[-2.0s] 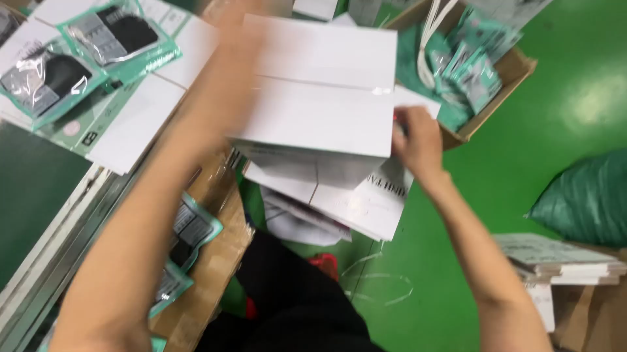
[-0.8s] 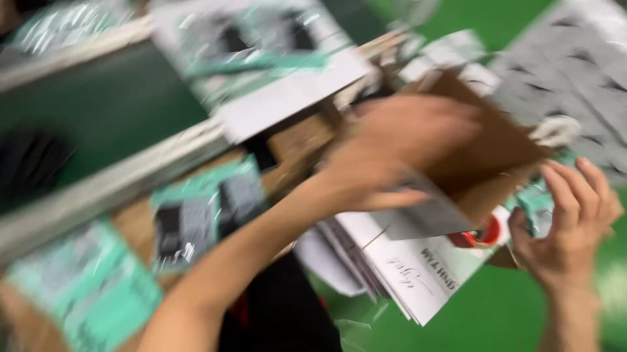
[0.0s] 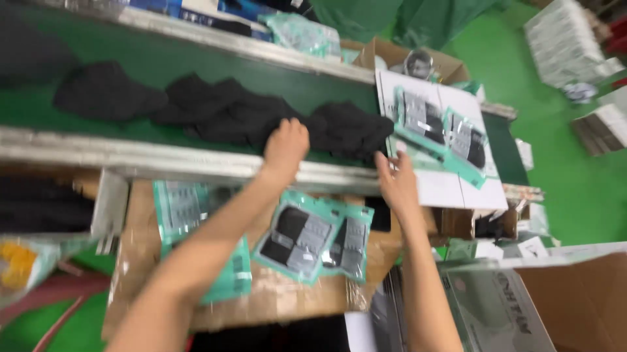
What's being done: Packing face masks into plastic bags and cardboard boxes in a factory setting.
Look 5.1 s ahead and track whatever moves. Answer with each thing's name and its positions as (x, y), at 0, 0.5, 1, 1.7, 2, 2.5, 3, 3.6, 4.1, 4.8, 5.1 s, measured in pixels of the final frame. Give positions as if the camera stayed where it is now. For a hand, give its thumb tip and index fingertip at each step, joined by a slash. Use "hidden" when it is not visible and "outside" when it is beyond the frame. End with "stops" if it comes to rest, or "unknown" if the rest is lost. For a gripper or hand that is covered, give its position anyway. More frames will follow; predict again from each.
stack of black masks: (348, 129) (325, 140) (219, 252) (294, 250) (457, 284) (215, 252) (247, 271) (261, 228) (283, 210) (265, 277) (265, 318)
teal plastic bag: (191, 210) (191, 210) (191, 210) (191, 210) (191, 210) (175, 215) (237, 210) (237, 225) (264, 213) (279, 278) (278, 309)
left hand: (298, 145)/(302, 133) (305, 168)/(292, 138) (201, 275)/(193, 246) (280, 286)/(262, 239) (178, 229)/(180, 223) (185, 241)/(182, 228) (185, 259)/(174, 233) (243, 258)/(237, 242) (263, 286)/(258, 267) (256, 276)/(254, 263) (244, 274)/(243, 274)
right hand: (381, 162)/(404, 157) (312, 160)/(359, 135) (284, 262)/(276, 234) (316, 273)/(317, 266) (377, 283)/(376, 277) (226, 236)/(228, 231) (263, 253)/(273, 232) (262, 272)/(259, 276) (279, 265)/(280, 255) (300, 293)/(307, 269) (327, 266)/(327, 259)

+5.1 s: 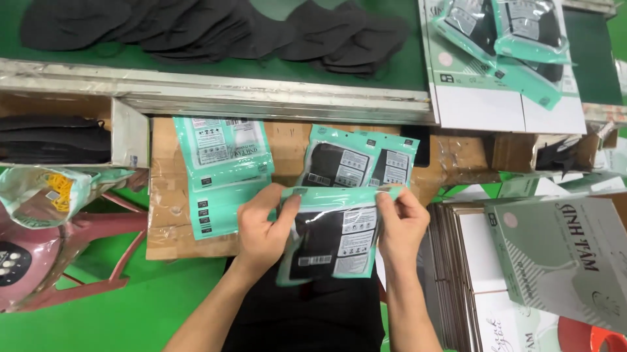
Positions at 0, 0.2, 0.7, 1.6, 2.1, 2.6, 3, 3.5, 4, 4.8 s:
white and green cardboard box: (563, 259) (563, 259) (563, 259) outside (608, 307) (541, 263) stops
teal packet of black masks: (339, 161) (339, 161) (339, 197) outside hidden hidden hidden hidden hidden hidden
teal packet of black masks: (394, 164) (394, 164) (384, 165) outside hidden hidden hidden hidden hidden hidden
stack of black masks: (318, 242) (321, 248) (342, 166) outside hidden hidden hidden hidden hidden hidden
teal plastic bag: (331, 235) (336, 237) (355, 161) outside hidden hidden hidden hidden hidden hidden
stack of black masks: hidden hidden hidden hidden (249, 20) (249, 20) (289, 35) (335, 136) (331, 185) (275, 170)
teal plastic bag: (223, 149) (223, 149) (223, 149) (223, 149) (223, 149) (223, 149) (223, 149) (223, 149) (223, 149) (203, 143)
left hand: (297, 198)/(297, 198) (312, 210)/(311, 208) (342, 182)/(321, 148) (596, 315)/outside (524, 284)/(576, 269) (216, 10)/outside (303, 85)/(260, 1) (291, 149)/(296, 110) (324, 211)/(300, 151) (239, 162)/(241, 155)
right hand: (381, 196)/(382, 190) (368, 206)/(367, 200) (359, 186)/(399, 169) outside (509, 249)/(511, 239) (469, 218)/(484, 171) (308, 23)/outside (346, 172)/(385, 106) (321, 201)/(348, 149) (284, 163)/(288, 153)

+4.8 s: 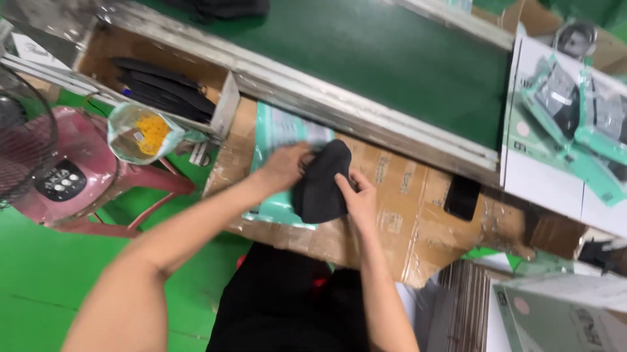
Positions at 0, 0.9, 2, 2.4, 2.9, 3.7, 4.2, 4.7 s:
stack of black masks: (324, 182) (374, 205) (380, 250) (394, 241) (420, 231) (412, 212) stops
teal plastic bag: (284, 142) (365, 167) (406, 249) (418, 238) (429, 233) (430, 205) stops
stack of black masks: (220, 8) (220, 8) (220, 8) (220, 8) (388, 57) (193, 268) (290, 219) (353, 190)
single black mask: hidden hidden hidden hidden hidden (144, 116) (393, 226) (414, 213)
left hand: (305, 167)/(308, 161) (370, 212)/(364, 201) (394, 203)/(389, 199) (417, 219)/(410, 215) (374, 95)/(388, 55) (211, 274)/(205, 264) (286, 226)/(278, 187) (344, 211)/(334, 179)
right hand: (344, 179)/(347, 170) (395, 216)/(425, 203) (466, 228)/(461, 230) (441, 235)/(443, 222) (451, 241)/(463, 233) (166, 117)/(155, 100) (418, 211)/(405, 198) (404, 214)/(415, 183)

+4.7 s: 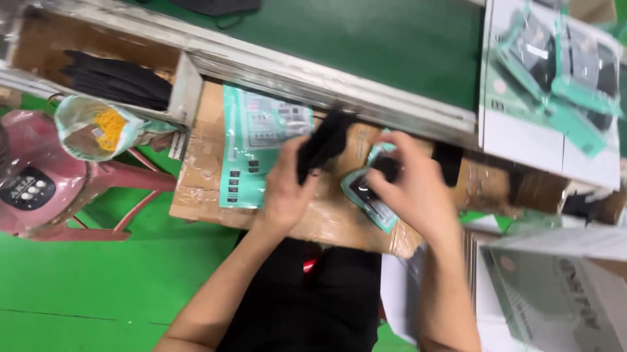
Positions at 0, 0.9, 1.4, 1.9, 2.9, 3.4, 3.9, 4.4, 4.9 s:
stack of black masks: (323, 145) (351, 177) (357, 174) (315, 168) (365, 134) (360, 182) (357, 208) (420, 195) (420, 195)
teal plastic bag: (266, 122) (266, 122) (266, 122) (275, 129) (346, 131) (356, 182) (366, 207) (421, 195) (421, 195)
stack of black masks: hidden hidden (340, 14) (340, 14) (340, 14) (340, 14) (340, 14) (340, 14) (378, 19)
left hand: (319, 171)/(306, 137) (338, 193)/(331, 154) (310, 170)/(313, 153) (288, 152)/(297, 143) (355, 184)/(354, 171) (368, 186)/(368, 168) (348, 178)/(349, 176) (341, 12)/outside (352, 78)/(358, 40)
right hand: (376, 168)/(386, 136) (366, 201)/(381, 157) (370, 177)/(379, 161) (326, 153)/(325, 150) (359, 177)/(357, 178) (363, 201)/(372, 189) (410, 187)/(409, 187) (470, 116)/(495, 99) (446, 100)/(512, 39)

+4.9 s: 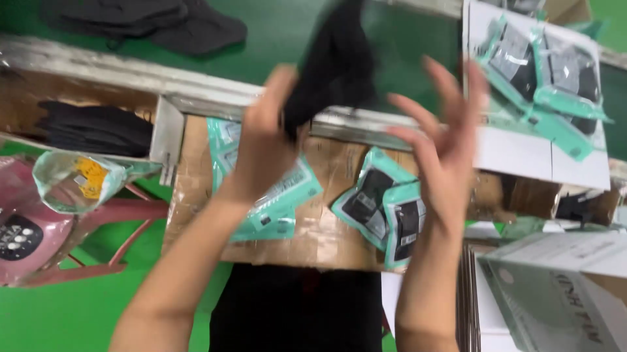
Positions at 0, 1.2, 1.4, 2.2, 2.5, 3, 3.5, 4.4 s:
stack of black masks: (333, 66) (333, 218) (333, 222) (301, 210) (313, 203) (320, 193) (315, 208) (333, 248)
teal plastic bag: (279, 186) (279, 186) (279, 186) (269, 163) (285, 148) (288, 155) (327, 204) (354, 233)
left hand: (316, 121)/(315, 88) (324, 232)/(307, 185) (289, 199)/(288, 187) (271, 180)/(271, 174) (294, 206)/(291, 201) (303, 193)/(295, 186) (332, 245)/(333, 234) (334, 222)/(336, 217)
right hand: (404, 138)/(459, 75) (340, 230)/(341, 217) (347, 231)/(346, 220) (307, 197)/(313, 192) (323, 188)/(326, 181) (336, 202)/(344, 196) (339, 219)/(348, 213) (376, 218)/(375, 216)

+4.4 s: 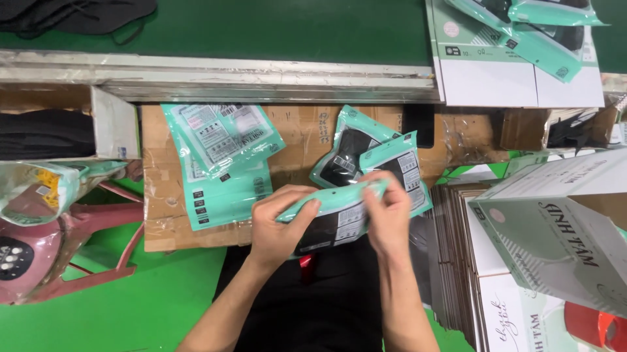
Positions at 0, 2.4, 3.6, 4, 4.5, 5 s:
bunch of teal mask packets: (549, 20) (549, 20) outside (590, 264) hidden hidden
bunch of teal mask packets: (482, 12) outside outside outside outside hidden
left hand: (314, 200)/(316, 193) outside outside outside (575, 120)/(612, 77) (253, 12)/outside
right hand: (364, 186)/(363, 184) outside outside outside outside unknown

